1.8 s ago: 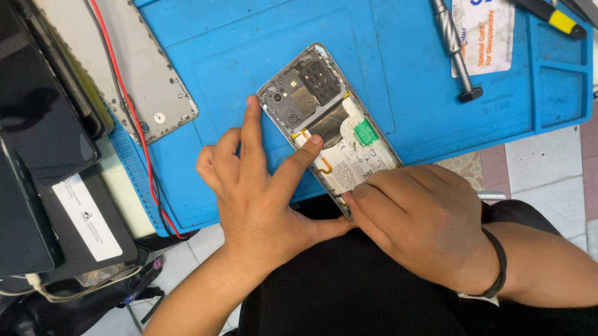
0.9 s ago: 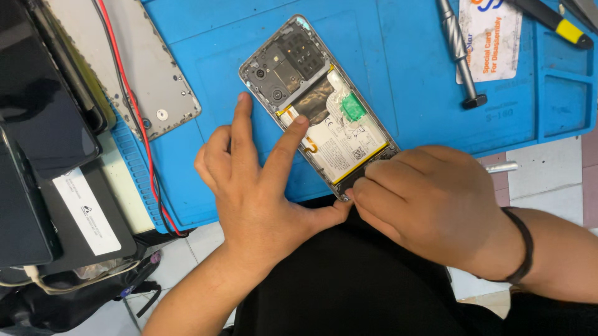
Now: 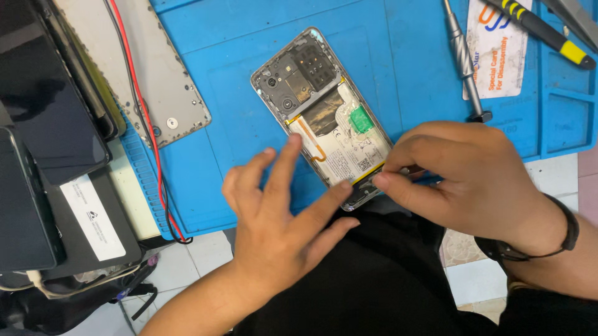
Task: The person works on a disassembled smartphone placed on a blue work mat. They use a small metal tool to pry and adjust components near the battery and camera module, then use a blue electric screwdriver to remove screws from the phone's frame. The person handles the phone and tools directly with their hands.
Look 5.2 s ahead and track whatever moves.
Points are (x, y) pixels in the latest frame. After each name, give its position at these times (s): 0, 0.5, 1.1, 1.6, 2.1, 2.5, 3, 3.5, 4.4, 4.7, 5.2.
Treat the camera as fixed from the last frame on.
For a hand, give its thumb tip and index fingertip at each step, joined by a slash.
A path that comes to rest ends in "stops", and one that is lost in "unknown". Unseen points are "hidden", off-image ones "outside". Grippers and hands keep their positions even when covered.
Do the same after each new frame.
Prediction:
opened smartphone with exposed battery: (326, 119) (328, 120) (331, 119) (334, 118) (333, 117) (336, 116) (336, 116) (343, 111) (354, 107) stops
silver craft knife: (432, 165) (448, 160) (441, 157) (440, 157) (437, 162) (455, 170) (452, 167) (443, 168) (433, 187) (431, 189) (428, 185)
left hand: (351, 223)/(344, 185) (333, 233)/(307, 248) (344, 221)/(344, 217) (345, 219)/(347, 219) (343, 218)/(345, 214) (350, 215)/(341, 198) (350, 216)/(345, 199) (354, 210)/(347, 192) (351, 205)/(340, 185) (349, 206)/(340, 188) (353, 203)/(339, 183)
right hand: (379, 179)/(393, 170) (399, 172)/(413, 161) (392, 165)/(405, 156) (392, 163)/(404, 154) (389, 176)/(405, 160) (386, 214)/(408, 202) (380, 210)/(407, 199) (377, 215)/(395, 201) (356, 209)/(375, 196) stops

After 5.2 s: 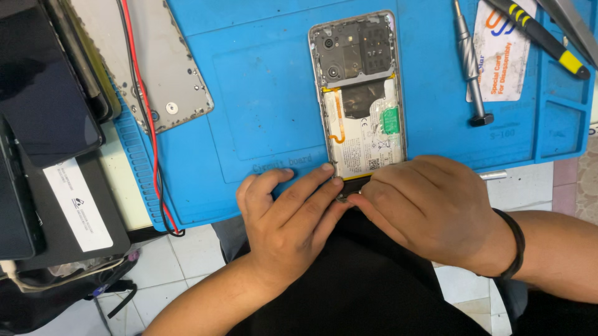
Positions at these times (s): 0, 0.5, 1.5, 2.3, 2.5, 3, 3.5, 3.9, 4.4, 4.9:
opened smartphone with exposed battery: (359, 105) (362, 104) (362, 105) (362, 110) (362, 110) (362, 110) (374, 110) (387, 105) (385, 105) (379, 111)
silver craft knife: (424, 186) (430, 178) (431, 167) (464, 161) (465, 160) (474, 146) (466, 71) (474, 59) (444, 65) (396, 123)
left hand: (349, 201)/(336, 180) (349, 201)/(337, 182) (351, 201)/(340, 181) (348, 233)/(324, 240) (357, 228)/(344, 219) (347, 241)/(337, 235) (306, 245)/(286, 228) (316, 228)/(273, 178) (304, 209)/(258, 140) (343, 190)/(262, 99)
right hand: (354, 203)/(374, 196) (360, 202)/(375, 191) (357, 201)/(372, 191) (413, 166)/(439, 161) (414, 160)/(437, 155) (416, 171)/(433, 136) (396, 99)/(347, 110) (429, 102)/(351, 114) (415, 134)/(376, 78) (342, 127)/(356, 117)

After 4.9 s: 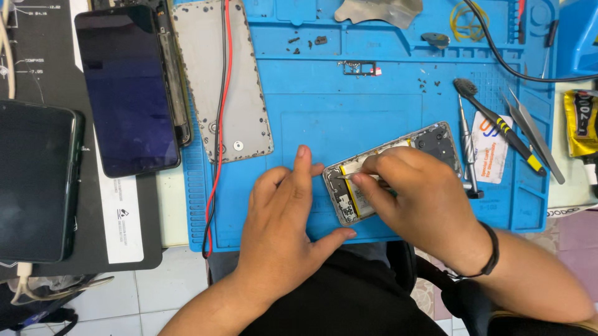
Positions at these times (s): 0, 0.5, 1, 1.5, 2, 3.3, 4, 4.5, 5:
silver craft knife: (402, 185) (395, 188) (395, 185) (394, 190) (408, 212) (411, 207) (418, 203) (410, 207) (411, 209)
left hand: (349, 235)/(301, 148) (347, 233)/(293, 149) (343, 232)/(284, 149) (340, 231)/(289, 150) (337, 232)/(295, 157) (334, 233)/(310, 165) stops
right hand: (356, 180)/(368, 174) (344, 175)/(357, 180) (337, 188)/(355, 194) (335, 187)/(358, 195) (352, 231)/(367, 227) (358, 234)/(367, 228) (362, 229)/(376, 221) (358, 224)/(372, 220) (353, 230)/(374, 225)

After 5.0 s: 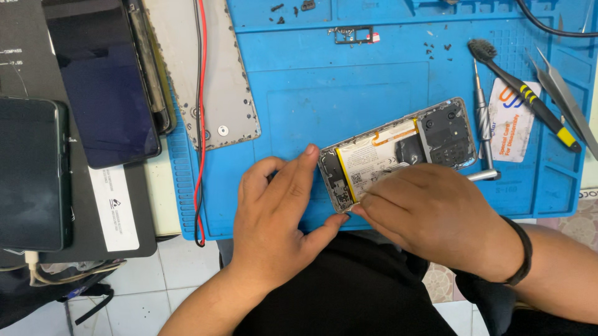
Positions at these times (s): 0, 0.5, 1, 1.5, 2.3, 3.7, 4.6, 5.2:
silver craft knife: (420, 191) (427, 185) (423, 190) (415, 194) (437, 184) (450, 180) (446, 181) (428, 186)
right hand: (358, 214)/(380, 209) (364, 215)/(384, 209) (365, 216)/(375, 206) (350, 207)/(366, 201) (375, 198)/(391, 194) (388, 203)/(405, 197) (385, 206)/(402, 200) (369, 211)/(391, 206)

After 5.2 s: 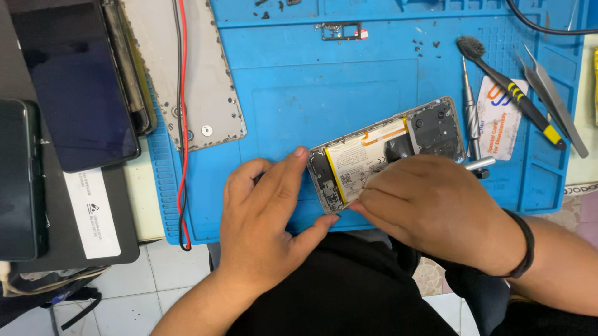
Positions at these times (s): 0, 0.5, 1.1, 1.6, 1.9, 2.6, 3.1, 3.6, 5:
opened smartphone with exposed battery: (386, 155) (387, 155) (388, 154) (387, 154) (386, 154) (386, 154) (386, 155) (387, 154) (362, 165)
silver craft knife: (418, 185) (418, 188) (427, 182) (429, 183) (426, 184) (434, 186) (417, 189) (417, 189) (423, 176)
left hand: (330, 217)/(299, 150) (332, 218)/(303, 149) (333, 217)/(309, 152) (332, 217)/(316, 163) (332, 218)/(318, 165) (334, 228)/(313, 223) (330, 220)/(315, 162) (334, 219)/(325, 174) (314, 208)/(282, 210)
right hand: (359, 211)/(382, 205) (358, 215)/(378, 209) (369, 203)/(394, 202) (368, 206)/(389, 203) (367, 205)/(390, 202) (375, 205)/(386, 192) (361, 215)/(370, 205) (360, 210)/(373, 203) (324, 198)/(380, 129)

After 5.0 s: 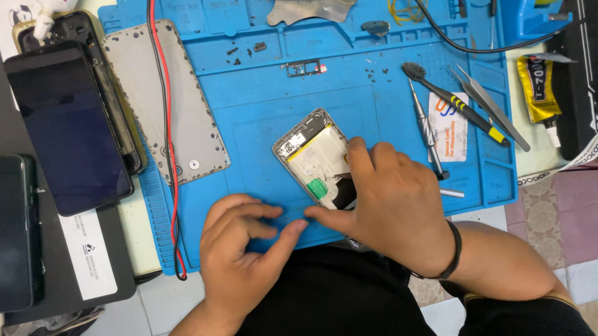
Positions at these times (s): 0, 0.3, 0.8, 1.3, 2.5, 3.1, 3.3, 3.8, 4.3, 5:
silver craft knife: (397, 183) (390, 161) (349, 137) (356, 146) (371, 176) (365, 170) (385, 185) (384, 191) (385, 197) (397, 214)
left hand: (301, 225)/(270, 230) (313, 207)/(234, 145) (324, 194)/(231, 140) (319, 195)/(242, 140) (330, 234)/(264, 149) (327, 232)/(262, 148) (331, 233)/(271, 150) (327, 232)/(305, 171) (334, 243)/(314, 189) (344, 254)/(311, 189)
right hand: (310, 214)/(353, 145) (338, 156)/(324, 122) (293, 146)/(304, 141) (298, 170)/(308, 160) (314, 190)/(326, 187) (309, 189)/(321, 183) (327, 208)/(337, 200) (326, 209)/(338, 207) (331, 218)/(339, 211) (343, 233)/(351, 227)

